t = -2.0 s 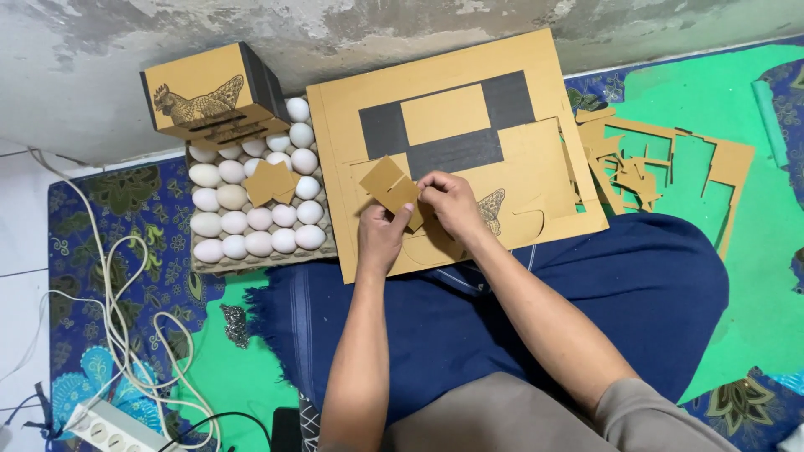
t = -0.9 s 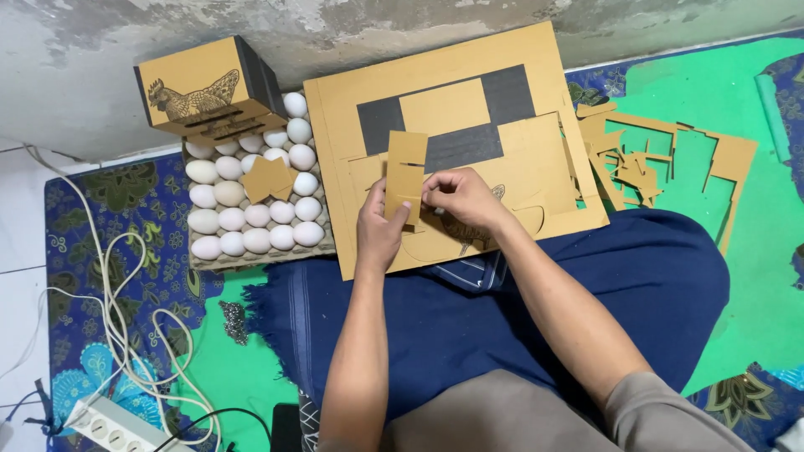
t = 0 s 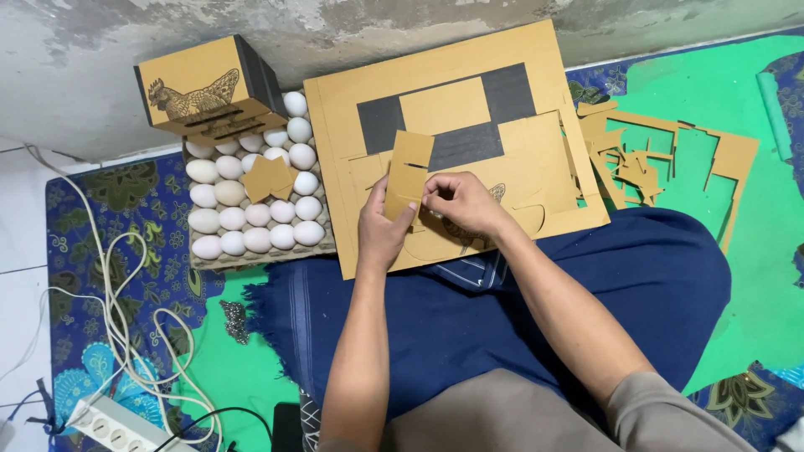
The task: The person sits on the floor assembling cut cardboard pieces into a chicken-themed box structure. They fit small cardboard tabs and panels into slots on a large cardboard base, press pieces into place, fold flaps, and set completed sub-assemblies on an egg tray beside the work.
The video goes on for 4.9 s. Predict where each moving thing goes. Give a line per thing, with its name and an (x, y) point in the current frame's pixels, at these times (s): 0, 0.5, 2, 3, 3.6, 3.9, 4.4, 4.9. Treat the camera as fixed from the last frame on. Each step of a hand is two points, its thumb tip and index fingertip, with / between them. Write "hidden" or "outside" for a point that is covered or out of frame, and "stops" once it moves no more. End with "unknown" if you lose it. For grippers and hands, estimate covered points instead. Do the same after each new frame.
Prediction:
left hand: (412, 209)/(399, 174) (412, 209)/(400, 177) (413, 211)/(404, 183) (418, 215)/(414, 201) (414, 212)/(412, 200) (417, 212)/(415, 200) (409, 209)/(402, 180) (409, 211)/(403, 182)

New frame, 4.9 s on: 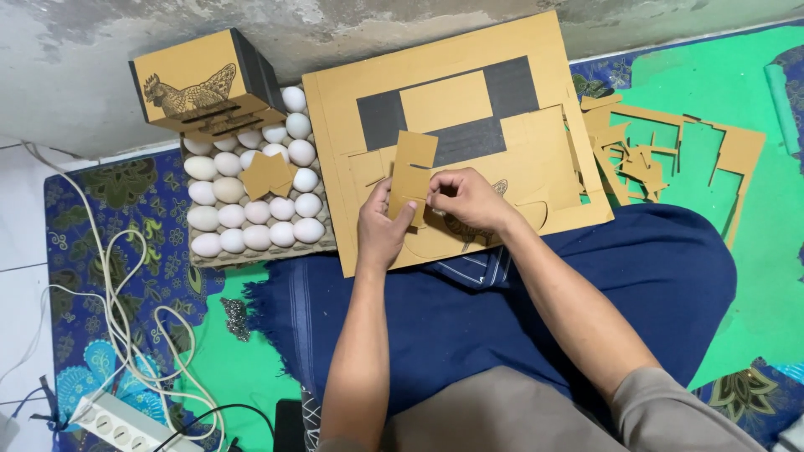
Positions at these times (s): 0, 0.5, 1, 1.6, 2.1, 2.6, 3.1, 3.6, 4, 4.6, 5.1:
slotted cardboard strip: (411, 177) (413, 181) (414, 180) (417, 180) (418, 177) (400, 172) (390, 176) (395, 177) (395, 176) (399, 174) (403, 174)
thin cardboard sliver: hidden hidden hidden hidden hidden (436, 188) (448, 176) (498, 125) hidden hidden hidden
left hand: (409, 208)/(403, 178) (419, 211)/(408, 184) (421, 213)/(413, 190) (422, 210)/(415, 191) (425, 208)/(421, 191) (416, 204)/(407, 185) (407, 200)/(394, 178) (406, 200)/(398, 181) (405, 199)/(399, 181) (404, 198)/(400, 183) (404, 192)/(409, 193)
right hand: (430, 205)/(430, 206) (435, 207)/(435, 207) (438, 204)/(438, 204) (439, 201)/(440, 204) (439, 199)/(440, 201) (445, 188)/(443, 190) (452, 176)/(455, 187) (507, 133)/(503, 141) (565, 108)/(557, 103) (419, 192)/(419, 190) (423, 202)/(428, 200)

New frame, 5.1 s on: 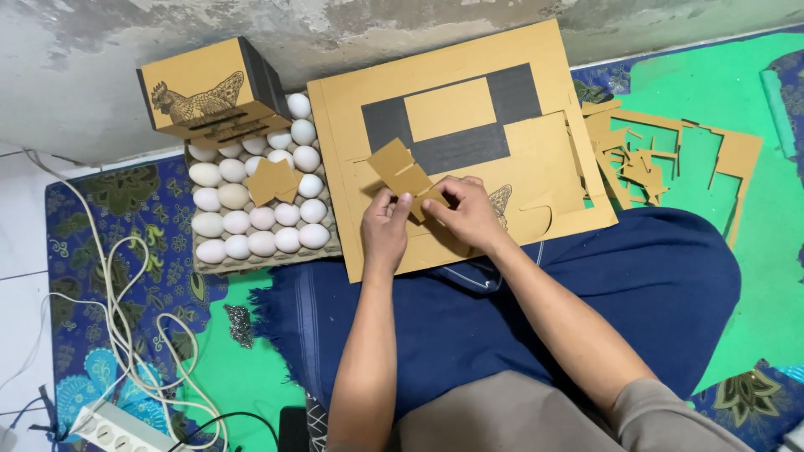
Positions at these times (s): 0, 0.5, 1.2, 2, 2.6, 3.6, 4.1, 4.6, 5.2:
slotted cardboard strip: (406, 178) (435, 187) (311, 170) (296, 175) (292, 173) (277, 179) stops
left hand: (406, 196)/(411, 198) (425, 204)/(416, 200) (301, 195)/(286, 191) (342, 205)/(339, 203) (342, 205)/(324, 187) (365, 218)/(348, 203) stops
right hand: (425, 207)/(430, 204) (448, 186)/(457, 187) (469, 178)/(461, 175) (465, 180)/(458, 177) (464, 180)/(457, 178) (461, 178)/(453, 175) (415, 278)/(401, 244) (432, 231)/(431, 204) (415, 210)/(431, 193)

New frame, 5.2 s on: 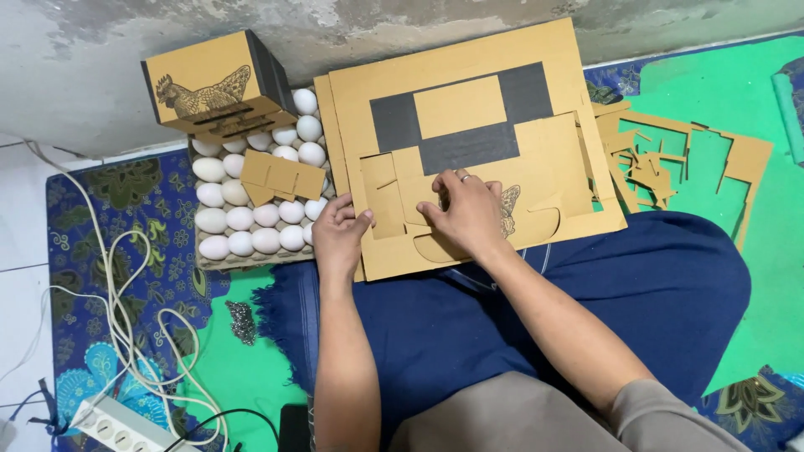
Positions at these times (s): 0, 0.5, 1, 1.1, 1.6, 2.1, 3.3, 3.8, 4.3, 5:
left hand: (369, 215)/(353, 198) (370, 192)/(369, 186) (364, 185)/(368, 192) (364, 187)/(368, 194) (362, 185)/(371, 190) (363, 184)/(372, 190) (377, 188)/(397, 191) (382, 188)/(400, 189) (381, 189)/(398, 190) (365, 183)/(387, 176)
right hand: (421, 210)/(437, 193) (429, 208)/(434, 188) (433, 209)/(427, 187) (433, 209)/(425, 188) (434, 214)/(411, 200) (430, 218)/(410, 202) (440, 204)/(432, 185) (442, 204)/(433, 185) (446, 196)/(433, 177) (442, 199)/(423, 173)

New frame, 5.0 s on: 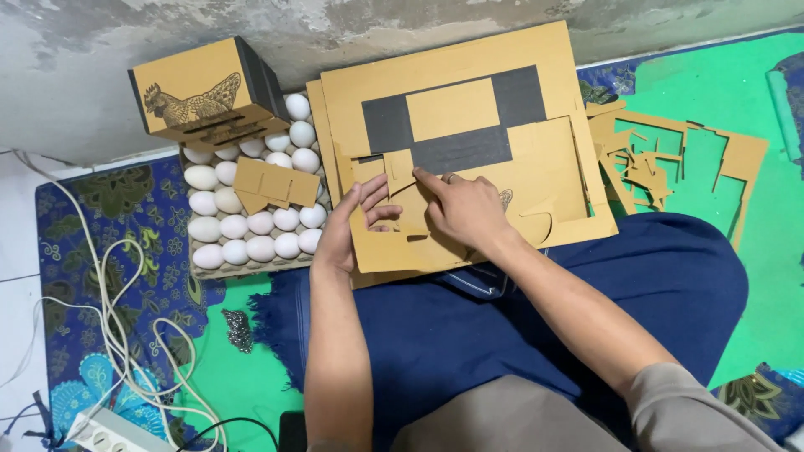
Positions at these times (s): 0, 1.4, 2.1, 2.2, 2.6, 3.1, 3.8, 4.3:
left hand: (359, 185)/(382, 177) (352, 193)/(386, 187) (356, 197)/(384, 184) (356, 197)/(384, 185) (354, 199)/(383, 186) (354, 203)/(381, 190) (344, 175)/(347, 180) (339, 173)/(344, 176)
right hand: (438, 199)/(418, 173) (401, 194)/(398, 172) (398, 195)/(397, 173) (398, 195)/(397, 173) (399, 195)/(400, 169) (400, 199)/(405, 169) (400, 200)/(407, 174) (359, 176)/(357, 146)

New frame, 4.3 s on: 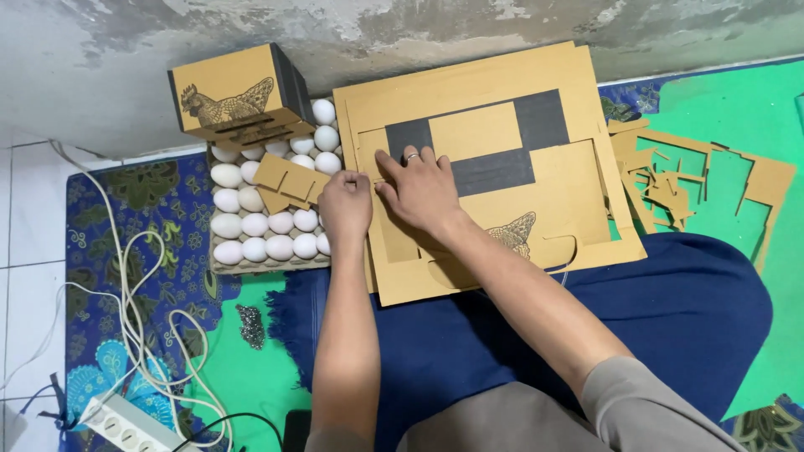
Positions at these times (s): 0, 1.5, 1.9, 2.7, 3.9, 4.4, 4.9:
left hand: (361, 181)/(365, 184) (356, 180)/(360, 181) (354, 179)/(359, 181) (349, 131)/(351, 137) stops
right hand: (381, 185)/(380, 156) (405, 173)/(419, 131) (407, 171)/(418, 128) (408, 172)/(426, 127) (406, 170)/(410, 117) stops

